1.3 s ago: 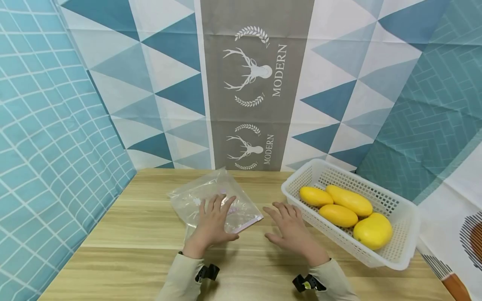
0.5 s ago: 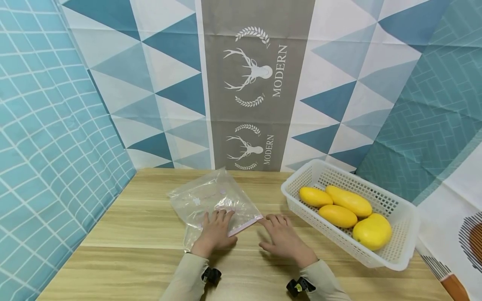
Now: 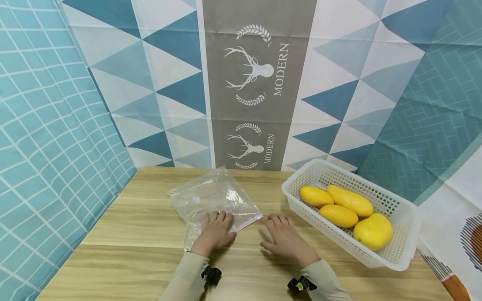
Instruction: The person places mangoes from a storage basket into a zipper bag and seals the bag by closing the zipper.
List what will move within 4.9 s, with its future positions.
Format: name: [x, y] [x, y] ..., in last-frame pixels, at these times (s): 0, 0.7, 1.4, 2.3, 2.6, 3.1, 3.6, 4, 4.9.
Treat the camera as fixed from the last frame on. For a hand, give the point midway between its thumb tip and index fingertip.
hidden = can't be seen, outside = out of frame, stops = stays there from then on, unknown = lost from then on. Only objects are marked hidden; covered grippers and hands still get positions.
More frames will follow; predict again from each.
clear zipper bag: [215, 205] [216, 206] [216, 200] [229, 207] [231, 208] [232, 206] [237, 201] [241, 202] [241, 211]
left hand: [229, 227] [228, 233] [226, 214] [235, 211] [236, 211] [234, 210] [246, 220] [239, 216] [213, 199]
right hand: [256, 233] [258, 232] [258, 225] [247, 230] [245, 231] [247, 232] [253, 228] [256, 227] [265, 234]

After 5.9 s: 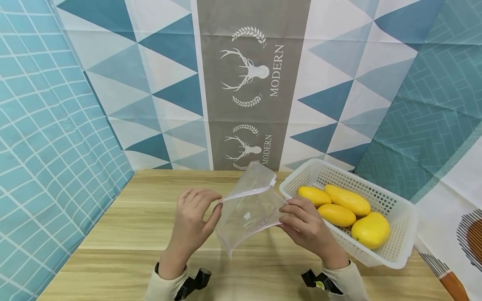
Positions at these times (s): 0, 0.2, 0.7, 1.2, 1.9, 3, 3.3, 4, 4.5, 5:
clear zipper bag: [249, 210] [251, 210] [252, 211] [253, 212] [247, 211] [245, 215] [240, 220] stops
left hand: [217, 202] [226, 208] [227, 220] [230, 222] [231, 211] [225, 211] [232, 208] [236, 208] stops

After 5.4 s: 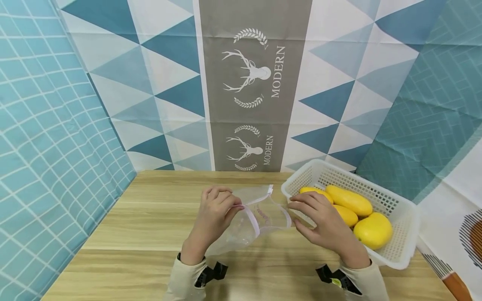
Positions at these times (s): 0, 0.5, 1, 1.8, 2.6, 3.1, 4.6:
right hand: [286, 216] [301, 209] [314, 202] [320, 188] [322, 192] [317, 196] [312, 199]

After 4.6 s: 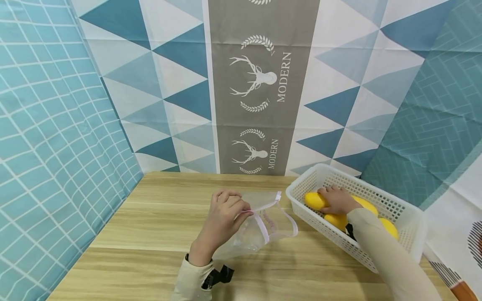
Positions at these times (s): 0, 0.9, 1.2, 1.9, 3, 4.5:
small yellow mango: [320, 201] [333, 195] [336, 193] [335, 189] [319, 196] [283, 218]
right hand: [317, 203] [330, 196] [335, 195] [333, 192] [316, 199] [281, 223]

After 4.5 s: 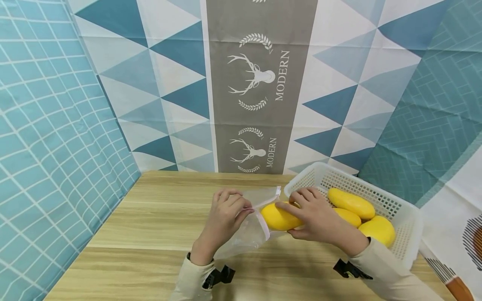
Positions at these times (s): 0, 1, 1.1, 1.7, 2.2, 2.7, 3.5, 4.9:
small yellow mango: [282, 217] [267, 226] [267, 226] [242, 236] stops
right hand: [280, 221] [265, 234] [265, 234] [271, 226] [270, 223] [273, 225] [296, 207] [337, 193]

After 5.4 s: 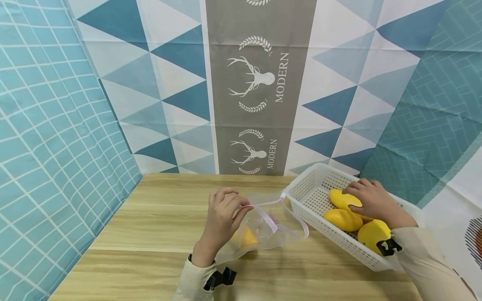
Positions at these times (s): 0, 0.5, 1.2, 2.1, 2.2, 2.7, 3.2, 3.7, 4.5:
small yellow mango: [343, 220] [343, 220] [343, 220] [342, 219] [342, 219] [343, 217] [346, 211] [349, 204] [344, 199]
right hand: [344, 203] [343, 211] [341, 221] [342, 222] [342, 222] [343, 220] [347, 214] [351, 208] [346, 202]

